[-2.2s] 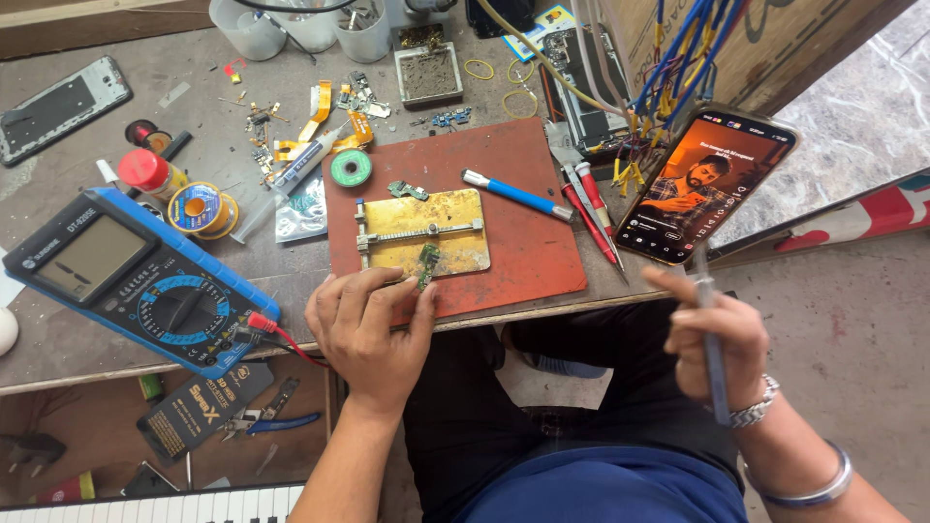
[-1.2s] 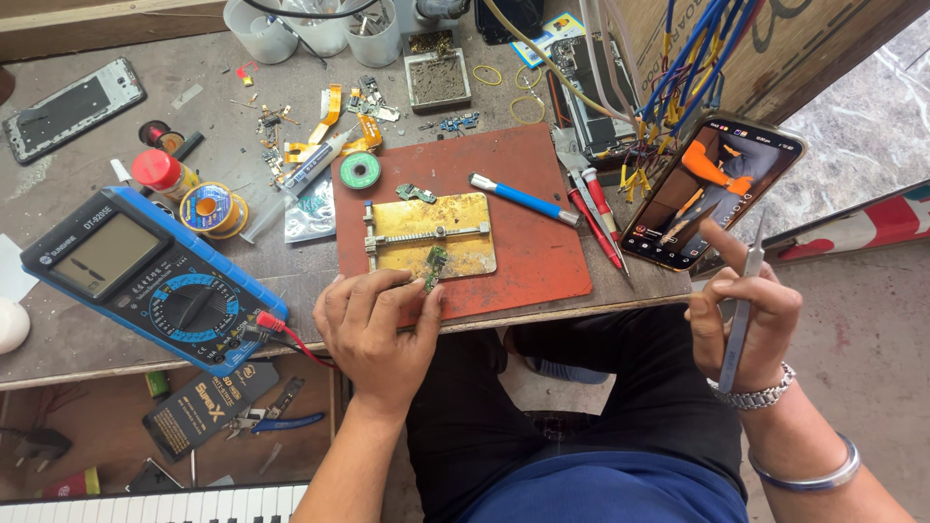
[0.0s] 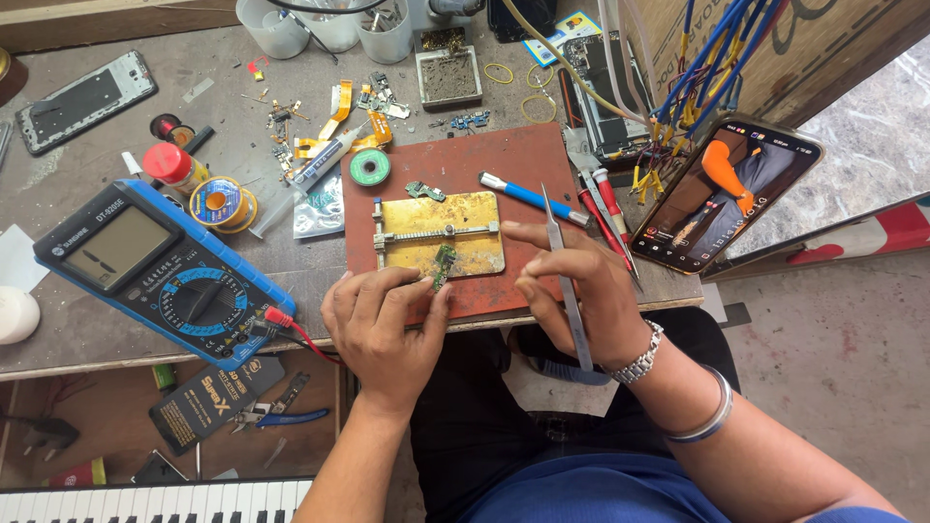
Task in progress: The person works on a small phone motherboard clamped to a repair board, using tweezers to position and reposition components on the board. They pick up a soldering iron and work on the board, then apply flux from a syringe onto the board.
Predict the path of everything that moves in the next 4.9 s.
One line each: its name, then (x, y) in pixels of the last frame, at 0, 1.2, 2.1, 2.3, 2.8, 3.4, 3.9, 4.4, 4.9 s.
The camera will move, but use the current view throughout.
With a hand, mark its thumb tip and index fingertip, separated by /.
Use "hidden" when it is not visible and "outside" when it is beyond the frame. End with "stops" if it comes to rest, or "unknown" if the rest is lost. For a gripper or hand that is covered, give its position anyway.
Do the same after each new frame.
metal tweezers: (565, 283) (512, 207) (499, 193) stops
blue-handled cleaning brush: (535, 199) (535, 199) (535, 199) (535, 199) (535, 199) (529, 187) (528, 177) (545, 179) (521, 247)
right hand: (529, 279)/(540, 262) (521, 245)/(524, 204) (525, 226)/(527, 218) (521, 228)/(525, 223) (511, 239)/(514, 232) (558, 230)/(530, 205) (560, 221)/(528, 191) (574, 228)/(542, 207) (538, 276)/(523, 193)

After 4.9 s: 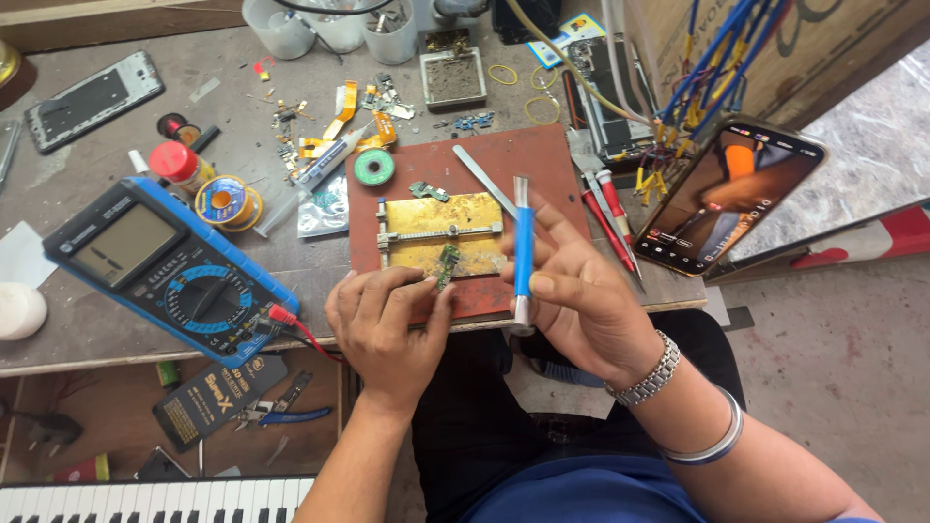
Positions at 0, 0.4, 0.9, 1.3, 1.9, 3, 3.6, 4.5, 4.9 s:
blue-handled cleaning brush: (523, 253) (547, 269) (544, 297) (552, 288) (569, 262) (608, 251) (598, 173) (563, 183) (561, 183)
small green circuit board: (446, 264) (462, 264) (477, 265) (482, 266) (485, 266) (489, 245) stops
left hand: (449, 286)/(430, 286) (461, 286)/(443, 278) (473, 298)/(457, 287) (479, 305)/(465, 293) (488, 306)/(473, 297) (484, 283)/(467, 274) (476, 270)/(459, 250) stops
right hand: (539, 280)/(527, 197) (512, 278)/(533, 259) (518, 305)/(512, 282) (529, 305)/(522, 281) (548, 295)/(541, 275) (577, 275)/(576, 259) (578, 201)/(579, 139) (573, 211)/(567, 162) outside

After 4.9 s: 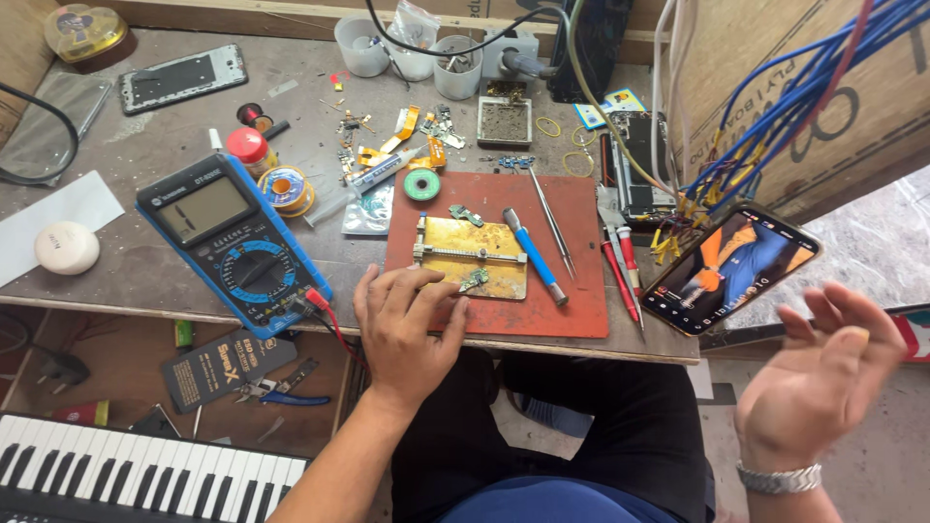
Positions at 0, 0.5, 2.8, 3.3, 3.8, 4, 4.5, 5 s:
smartphone with lit screen: (729, 270) (731, 258) (183, 221) (91, 239) (143, 217) (133, 199) (143, 190) (140, 187)
yellow spray can with red straw: hidden hidden hidden (269, 164) (224, 204) (229, 213) (236, 217) (219, 217)
blue digital multimeter: (234, 243) (234, 243) (234, 243) (234, 243) (234, 243) (108, 174) (132, 174) (144, 172)
left hand: (461, 302)/(453, 289) (460, 294)/(453, 278) (268, 251)/(129, 208) (201, 259)/(42, 232) (228, 247)/(87, 201) (223, 234)/(75, 195) (239, 225)/(89, 193) (218, 235)/(90, 192)
right hand: (850, 332)/(841, 300) (772, 287)/(753, 271) unknown

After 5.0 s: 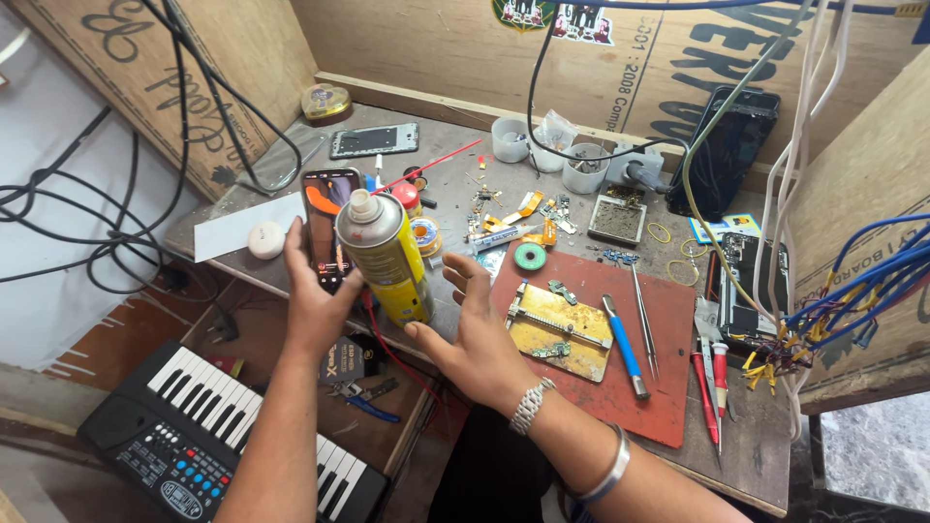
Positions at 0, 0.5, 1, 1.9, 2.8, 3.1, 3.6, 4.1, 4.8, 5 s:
smartphone with lit screen: (330, 225) (328, 209) (339, 203) (326, 215) stops
blue digital multimeter: (341, 218) (373, 208) (384, 200) stops
left hand: (366, 270)/(299, 221) (356, 289)/(305, 251) (347, 286)/(317, 233) (395, 325)/(318, 311) (341, 280)/(314, 261) (320, 270)/(291, 250) (524, 375)/(527, 340) (532, 375)/(531, 348) (530, 366)/(528, 346) (531, 366)/(528, 346)
right hand: (410, 329)/(450, 256) (600, 404)/(623, 377) (636, 395)/(654, 373) (639, 388)/(657, 369) (637, 387)/(653, 366) (638, 388)/(655, 370) (639, 389)/(656, 371) (636, 389)/(653, 371) stops

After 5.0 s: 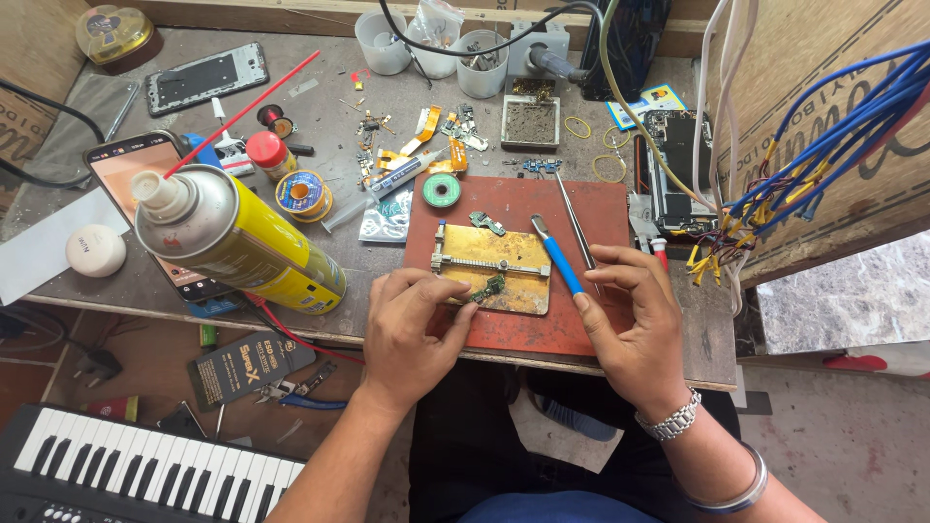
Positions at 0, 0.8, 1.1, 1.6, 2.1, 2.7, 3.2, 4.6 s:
blue-handled cleaning brush: (561, 263) (561, 263) (561, 263) (560, 264) (572, 248) (585, 293) (565, 313) (537, 338)
left hand: (471, 305)/(463, 287) (474, 308)/(466, 292) (475, 310)/(467, 295) (483, 318)/(468, 300) (480, 316)/(475, 277) (475, 315)/(476, 293) (489, 320)/(473, 290) (481, 311)/(459, 282)
right hand: (581, 299)/(593, 275) (580, 298)/(592, 275) (584, 296)/(599, 273) (570, 306)/(580, 275) (593, 281)/(597, 244) (576, 305)/(570, 286) (548, 320)/(551, 299) (520, 344)/(519, 324)

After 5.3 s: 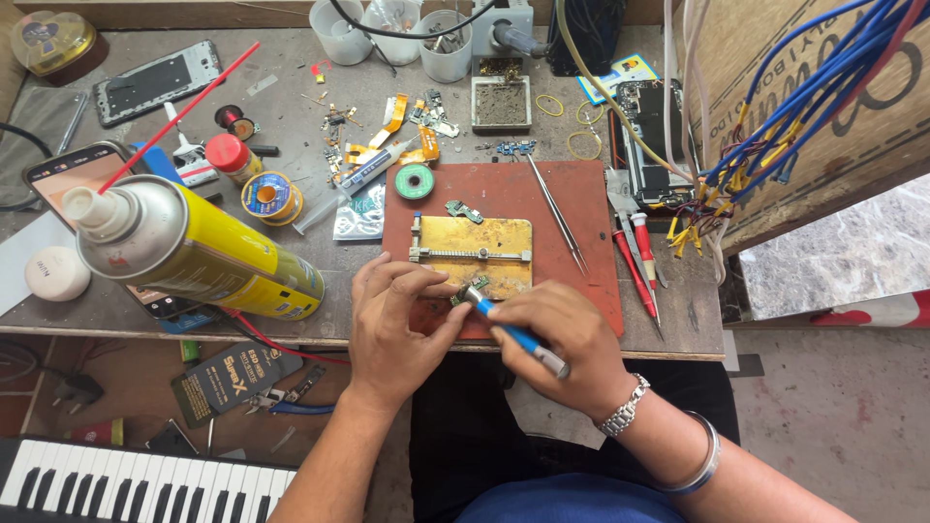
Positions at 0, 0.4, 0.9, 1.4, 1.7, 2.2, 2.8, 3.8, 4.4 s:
blue-handled cleaning brush: (516, 331) (527, 320) (512, 330) (514, 323) (562, 281) (534, 320) (525, 325) (581, 247) (532, 236)
small green circuit board: (468, 291) (466, 292) (469, 290) (469, 291) (469, 291) (468, 289) (467, 290) (462, 281) (451, 276)
left hand: (464, 303)/(440, 274) (464, 303)/(439, 274) (464, 305)/(440, 273) (462, 304)/(437, 271) (462, 303)/(438, 273) (462, 303)/(438, 274) (462, 303)/(438, 274) (441, 284)/(413, 262) (434, 286)/(408, 268)
right hand: (506, 331)/(502, 312) (507, 327)/(504, 307) (505, 330)/(502, 309) (508, 328)/(504, 310) (546, 282)/(543, 274) (514, 317)/(521, 306) (514, 319)/(519, 308) (545, 225)/(571, 206) (562, 236)/(577, 212)

